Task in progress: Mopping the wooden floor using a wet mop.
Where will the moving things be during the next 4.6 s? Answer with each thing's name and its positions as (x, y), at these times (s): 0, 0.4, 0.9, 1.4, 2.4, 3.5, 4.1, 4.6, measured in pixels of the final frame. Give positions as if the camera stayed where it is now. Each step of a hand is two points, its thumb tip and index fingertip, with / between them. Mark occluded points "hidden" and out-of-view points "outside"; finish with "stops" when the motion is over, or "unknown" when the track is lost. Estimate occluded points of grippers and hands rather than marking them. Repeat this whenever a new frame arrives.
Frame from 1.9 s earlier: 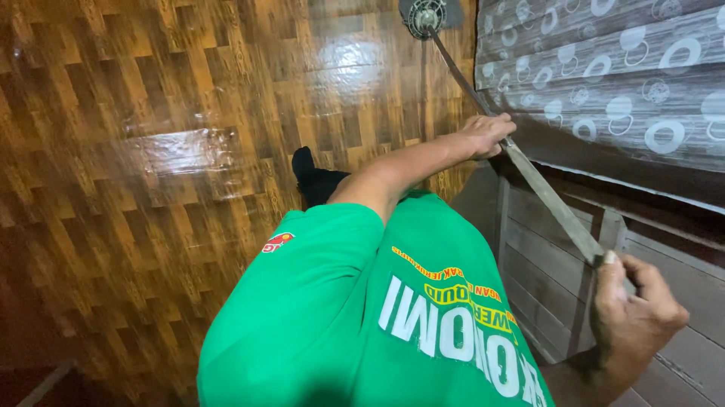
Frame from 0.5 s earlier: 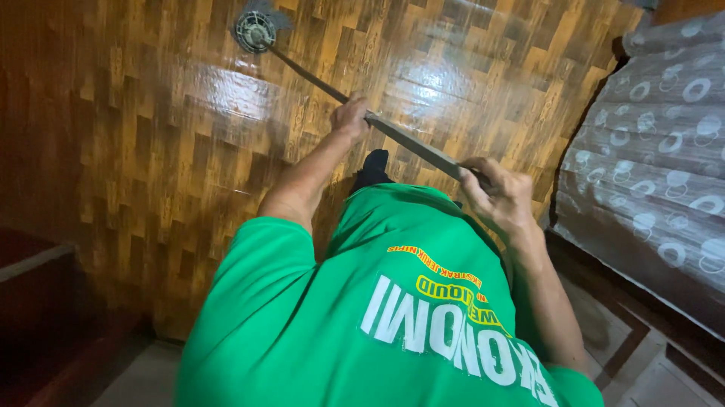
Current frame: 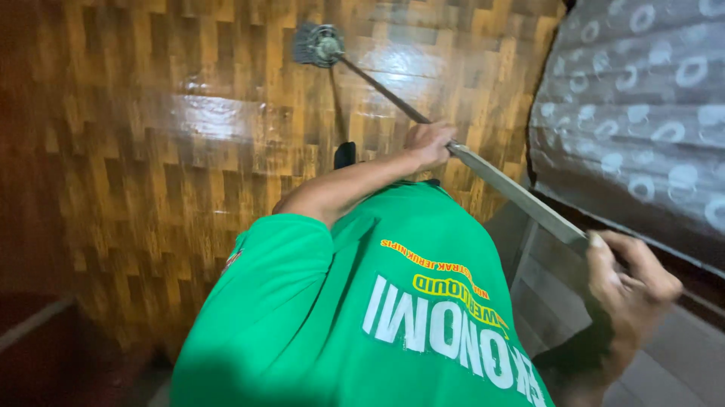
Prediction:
long-handled mop with round gray head: (455, 148) (571, 189) (551, 168) (440, 117) (360, 124) (558, 192) (367, 110) (276, 95)
left hand: (450, 147)/(451, 140) (544, 186)/(561, 178) (529, 164)/(539, 159) (433, 120)/(432, 114) (353, 123)/(356, 111) (537, 191)/(547, 183) (359, 116)/(360, 106) (284, 96)/(283, 93)
right hand: (600, 243)/(599, 240) (671, 342)/(670, 335) outside/(722, 299) (641, 171)/(613, 168) (479, 136)/(487, 144) (722, 352)/(706, 356) (481, 149)/(481, 154) (367, 115)/(373, 103)

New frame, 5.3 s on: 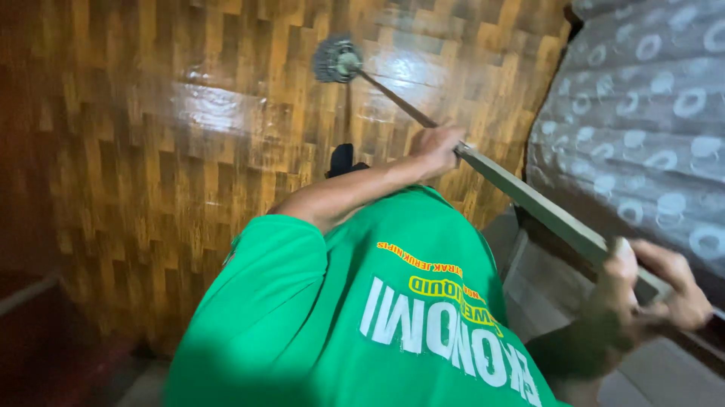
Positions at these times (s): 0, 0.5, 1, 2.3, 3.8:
long-handled mop with round gray head: (464, 151) (588, 181) (536, 142) (334, 114) (524, 145)
left hand: (455, 143)/(459, 142) (562, 180)/(584, 170) (520, 149)/(530, 138) (340, 113)/(334, 101) (512, 153)/(514, 147)
right hand: (618, 245)/(629, 260) outside outside/(720, 255) (450, 115)/(445, 117) unknown

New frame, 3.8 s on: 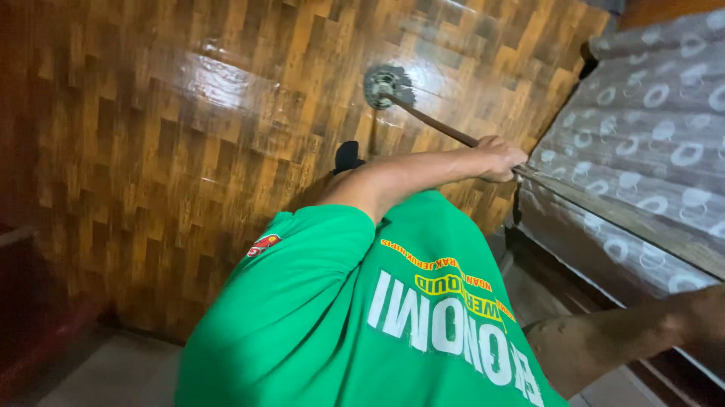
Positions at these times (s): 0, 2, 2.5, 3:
long-handled mop with round gray head: (524, 171) (551, 211) (560, 222) (474, 174)
left hand: (512, 176)/(515, 171) (528, 208)/(546, 200) (542, 223)/(550, 215) (460, 179)/(464, 173)

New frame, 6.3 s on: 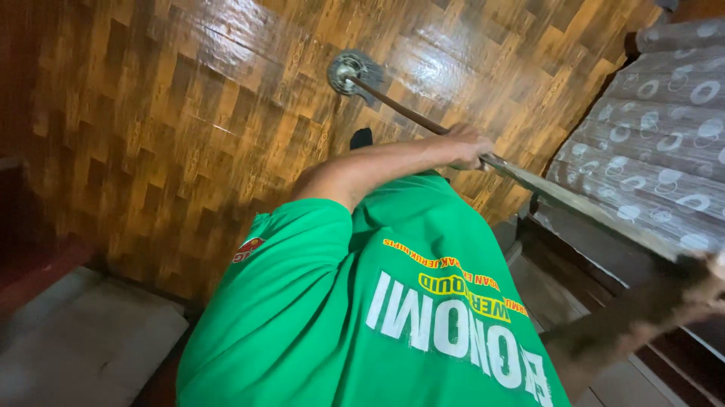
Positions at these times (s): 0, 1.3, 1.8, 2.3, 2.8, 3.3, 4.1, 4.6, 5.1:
long-handled mop with round gray head: (494, 161) (429, 156) (567, 248) (535, 234) (373, 133) (278, 117) (462, 229) (544, 291) (512, 258)
left hand: (483, 171)/(483, 161) (422, 150)/(422, 138) (551, 244)/(569, 238) (518, 232)/(526, 225) (370, 120)/(369, 116) (279, 110)/(280, 100) (456, 213)/(457, 206) (538, 301)/(543, 288) (502, 263)/(506, 252)
right hand: (701, 242)/(707, 240) (577, 241)/(573, 236) unknown

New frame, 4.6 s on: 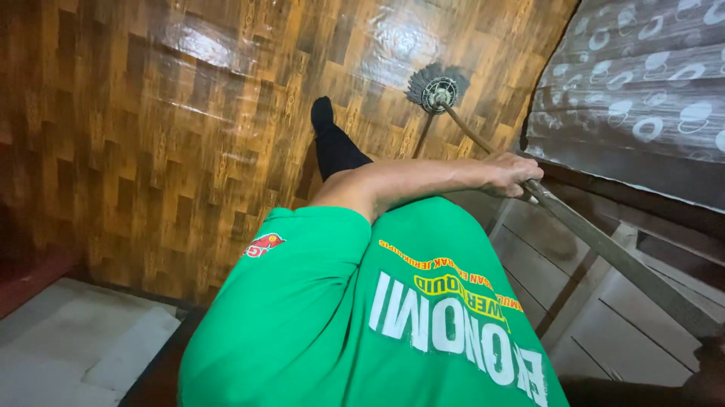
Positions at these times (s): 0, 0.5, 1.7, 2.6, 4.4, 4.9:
long-handled mop with round gray head: (532, 187) (491, 153) (181, 23) (474, 156) (341, 75) (492, 159)
left hand: (527, 198)/(531, 184) (482, 165)/(485, 154) (207, 32)/(202, 27) (468, 167)/(471, 152) (345, 89)/(350, 75) (479, 159)/(490, 151)

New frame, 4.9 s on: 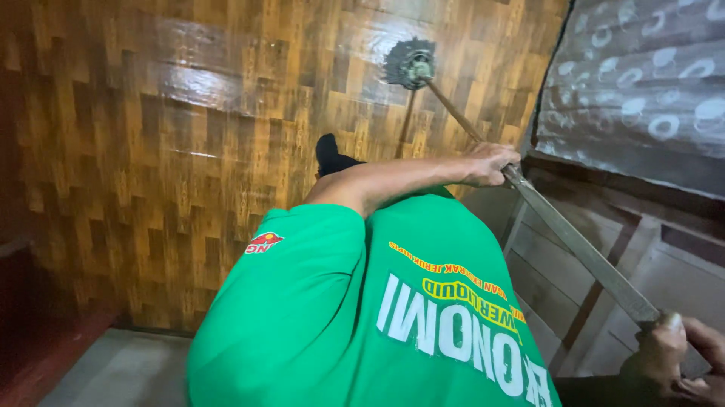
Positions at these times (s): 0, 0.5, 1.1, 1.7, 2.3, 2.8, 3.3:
long-handled mop with round gray head: (513, 174) (512, 155) (336, 85) (261, 87) (448, 147) (545, 187) (471, 154)
left hand: (499, 176)/(510, 166) (498, 160)/(505, 153) (338, 97)/(340, 87) (266, 92)/(265, 86) (446, 149)/(443, 142) (531, 194)/(541, 184) (466, 163)/(465, 154)

